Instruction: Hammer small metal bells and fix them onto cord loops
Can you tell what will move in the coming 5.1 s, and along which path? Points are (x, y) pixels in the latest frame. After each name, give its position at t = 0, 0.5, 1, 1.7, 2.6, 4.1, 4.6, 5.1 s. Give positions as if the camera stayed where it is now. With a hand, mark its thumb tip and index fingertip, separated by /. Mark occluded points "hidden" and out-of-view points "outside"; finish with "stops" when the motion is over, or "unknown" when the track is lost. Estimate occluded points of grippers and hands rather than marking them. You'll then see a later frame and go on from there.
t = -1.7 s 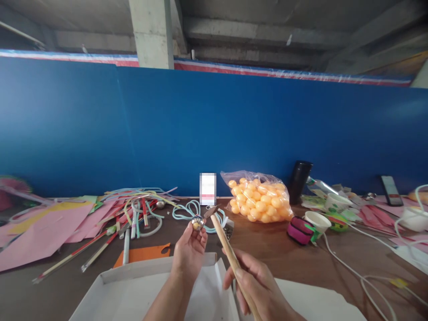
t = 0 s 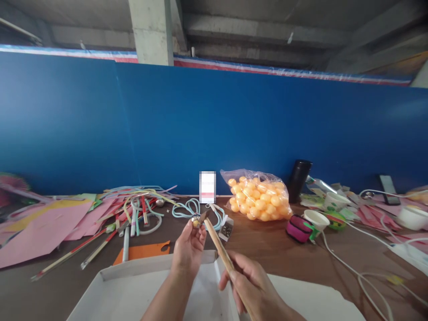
small wooden-handled hammer: (223, 254) (223, 254) (225, 254) (223, 255) (224, 254) (264, 281) stops
right hand: (230, 268)/(219, 257) (229, 270)/(218, 259) (229, 269)/(218, 257) (229, 269)/(218, 259) (231, 269)/(219, 257) (232, 227)/(229, 230) (227, 230)/(225, 230) (227, 230)/(224, 228)

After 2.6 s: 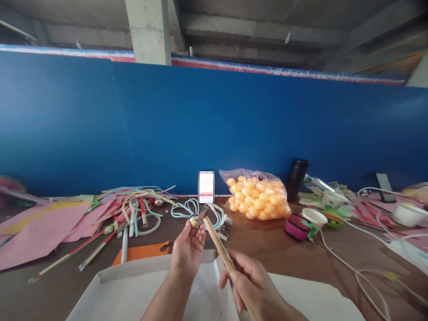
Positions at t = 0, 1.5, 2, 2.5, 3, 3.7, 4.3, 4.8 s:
small wooden-handled hammer: (223, 253) (264, 279) stops
right hand: (231, 268)/(219, 256) (231, 227)/(229, 229) (226, 230)/(224, 229) (227, 229)/(224, 228) (232, 221)/(231, 225) (227, 230)/(227, 233) (228, 229)/(229, 234) (227, 232)/(226, 236)

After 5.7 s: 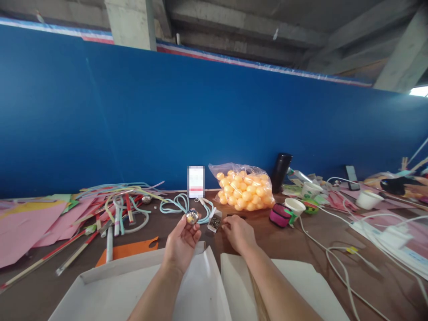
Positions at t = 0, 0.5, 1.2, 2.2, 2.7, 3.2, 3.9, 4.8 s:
small shiny metal bell: (192, 217) (192, 218) (193, 217) (193, 218) (194, 218) (204, 221) (207, 223) (208, 225)
left hand: (187, 218)/(193, 215) (188, 218)/(193, 215) (187, 217)/(193, 213) (188, 218)/(193, 213) (190, 218)/(195, 214) (200, 221)/(205, 220) (203, 222)/(208, 223) (204, 222)/(206, 222)
right hand: (225, 227)/(223, 227) (226, 225)/(226, 228) (218, 220)/(218, 223) (223, 215)/(224, 220) (222, 215)/(222, 221) (216, 221)/(214, 222) (215, 222)/(214, 226) (215, 222)/(217, 228)

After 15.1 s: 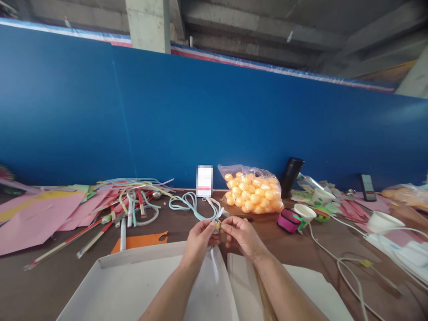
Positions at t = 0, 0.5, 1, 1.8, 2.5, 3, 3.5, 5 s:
small shiny metal bell: (217, 226) (218, 227) (219, 227) (217, 226) (218, 230) (212, 222) (207, 217) (206, 216)
small wooden-handled hammer: (261, 285) (261, 285) (261, 285) (261, 285) (261, 285) (253, 247) (253, 223) (233, 234)
left hand: (216, 221)/(217, 224) (217, 222)/(218, 225) (218, 222)/(218, 225) (214, 220)/(219, 224) (217, 222)/(220, 227) (211, 219)/(212, 221) (204, 216)/(206, 216) (203, 216)/(203, 216)
right hand: (223, 224)/(222, 226) (224, 225)/(224, 228) (224, 225)/(225, 229) (228, 220)/(225, 224) (221, 223)/(225, 227) (248, 245)/(254, 239) (248, 221)/(242, 226) (231, 236)/(226, 249)

